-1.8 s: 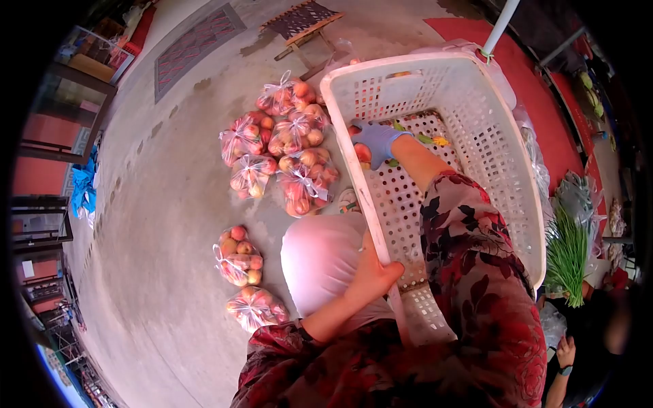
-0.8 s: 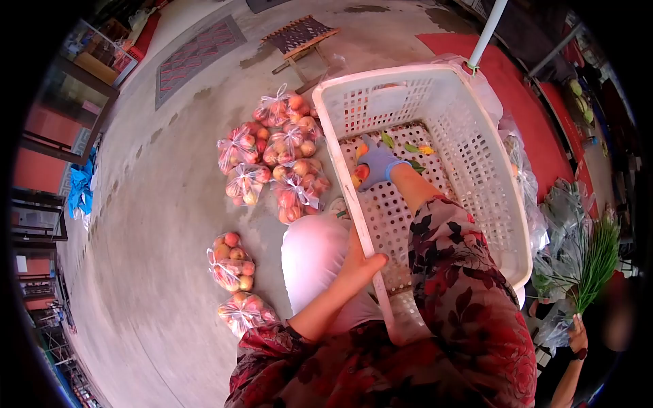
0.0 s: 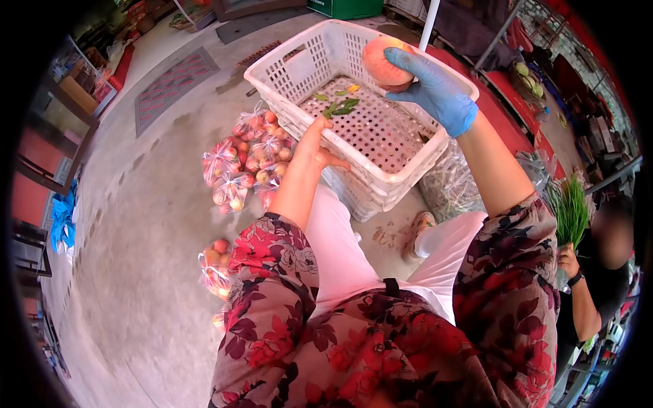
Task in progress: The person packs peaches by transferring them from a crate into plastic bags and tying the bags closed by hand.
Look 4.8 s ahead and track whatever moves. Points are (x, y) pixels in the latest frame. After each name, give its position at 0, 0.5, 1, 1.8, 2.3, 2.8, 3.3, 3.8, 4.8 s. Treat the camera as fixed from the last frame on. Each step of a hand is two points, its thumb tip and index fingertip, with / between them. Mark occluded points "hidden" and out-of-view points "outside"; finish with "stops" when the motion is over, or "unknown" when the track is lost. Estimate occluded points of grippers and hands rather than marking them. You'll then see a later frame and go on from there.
empty white plastic crate: (357, 114) (118, 269) outside (240, 399) hidden hidden hidden hidden hidden
large red-yellow peach: hidden hidden (198, 348) (293, 182) (374, 138) (418, 117) (440, 115) (446, 122) (445, 121)
large orange peach: (388, 61) (149, 216) (190, 328) (298, 161) (401, 154) (427, 139) (446, 130) (453, 135) (452, 134)
small orange peach: hidden (466, 143) (466, 143) (466, 143) (466, 143) (466, 143) (463, 142) (469, 106) (463, 108)
left hand: (331, 123)/(335, 125) (154, 257)/(163, 233) (188, 380)/(196, 379) (277, 168)/(283, 154) (404, 142)/(403, 150) (411, 103)/(430, 115) (438, 106)/(449, 115) (439, 114)/(452, 119) (439, 112)/(452, 118)
right hand: (394, 54)/(382, 55) (148, 228)/(141, 203) (183, 329)/(186, 332) (329, 161)/(296, 151) (412, 145)/(404, 153) (448, 127)/(443, 127) (461, 142)/(466, 140) (466, 105)/(470, 103) (471, 118)/(469, 117)

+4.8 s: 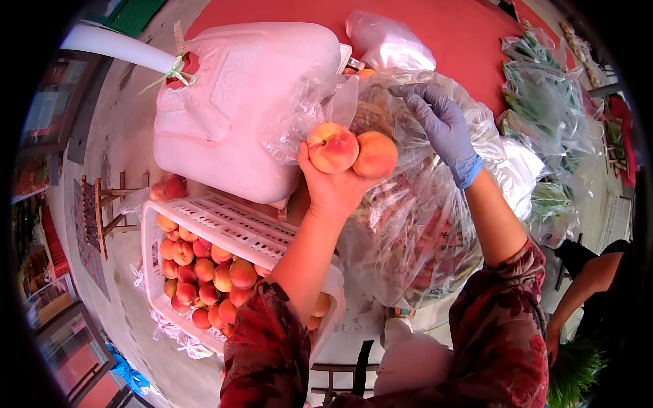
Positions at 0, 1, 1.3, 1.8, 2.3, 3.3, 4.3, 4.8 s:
large red-yellow peach: (333, 148) (436, 243) (431, 265) (424, 253) stops
large orange peach: (373, 155) (467, 228) (470, 234) (475, 232) stops
clear plastic bag: hidden hidden hidden hidden (533, 241) (451, 344) outside outside
left hand: (302, 142)/(347, 128) (405, 274)/(408, 260) (417, 282)/(421, 271) (419, 283)/(413, 275) (437, 309)/(438, 298) (434, 361)/(433, 355) outside outside
right hand: (409, 101)/(399, 90) (428, 258)/(467, 232) (429, 277)/(467, 251) (482, 284)/(503, 271) (531, 251)/(528, 247) (529, 235)/(522, 226) outside/(343, 402) outside

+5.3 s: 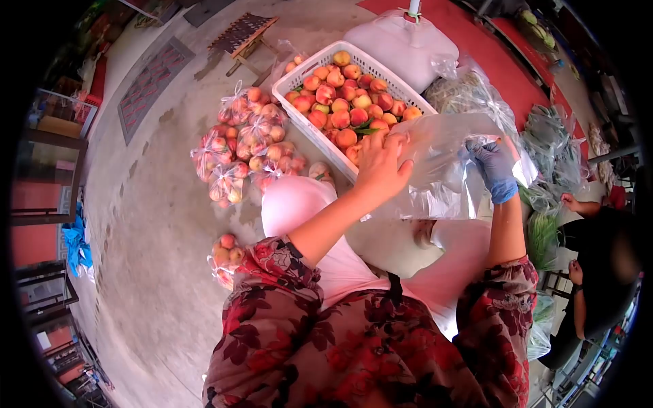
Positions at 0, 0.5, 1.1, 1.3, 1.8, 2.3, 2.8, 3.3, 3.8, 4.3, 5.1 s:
large red-yellow peach: (478, 137) (478, 137) (478, 137) (478, 137) (478, 137) (478, 137) (478, 137) (486, 127) (506, 135) (502, 109) (423, 97)
large orange peach: (502, 140) (502, 140) (502, 140) (502, 140) (502, 140) (502, 140) (502, 140) (504, 139) (505, 131) (516, 122) (436, 90)
clear plastic bag: (439, 166) (428, 94) (426, 106) (423, 97) (404, 106) (404, 121) (433, 105) (450, 99) (439, 109) (428, 120) (390, 112)
left hand: (409, 159)/(395, 133) (429, 108)/(418, 102) (398, 82)/(387, 84) (358, 81)/(346, 77) (370, 90)/(373, 76) (370, 93)/(368, 83) (417, 55)/(417, 57) (442, 67)/(442, 70) (429, 76)/(429, 79) (409, 88)/(411, 88) (421, 95)/(408, 82)
right hand: (471, 142)/(466, 138) (430, 99)/(426, 99) (467, 100)/(461, 95) (495, 100)/(489, 100) (434, 102)/(437, 96) (443, 122)/(449, 117) (487, 136)/(495, 137) (480, 131)/(493, 127) (516, 125)/(506, 126) (552, 133)/(516, 102) (412, 115)/(428, 84)

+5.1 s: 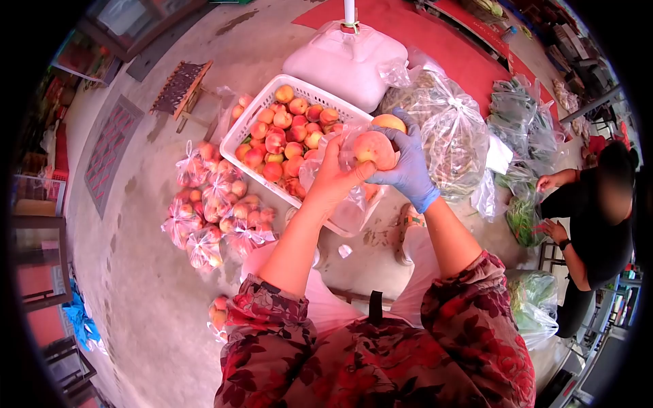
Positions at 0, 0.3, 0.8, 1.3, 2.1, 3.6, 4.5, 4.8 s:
large red-yellow peach: (373, 150) (369, 157) (388, 141) (347, 180) hidden hidden (367, 191) (367, 191)
large orange peach: (389, 129) (387, 131) (422, 138) (348, 163) hidden hidden (395, 172) (394, 171)
clear plastic bag: (339, 184) (343, 189) (339, 173) (340, 181) (329, 163) (350, 172) (367, 179) (367, 180)
left hand: (369, 158)/(353, 134) (379, 160)/(360, 138) (303, 124)/(308, 119) (330, 135)/(336, 129) (354, 177)/(351, 154) (494, 230)/(492, 206) unknown
right hand: (364, 177)/(377, 131) (363, 182)/(375, 135) (455, 135)/(403, 119) (362, 138)/(342, 146) (354, 157)/(341, 158) (381, 165)/(361, 157) (402, 169)/(373, 160) (383, 189)/(370, 156)

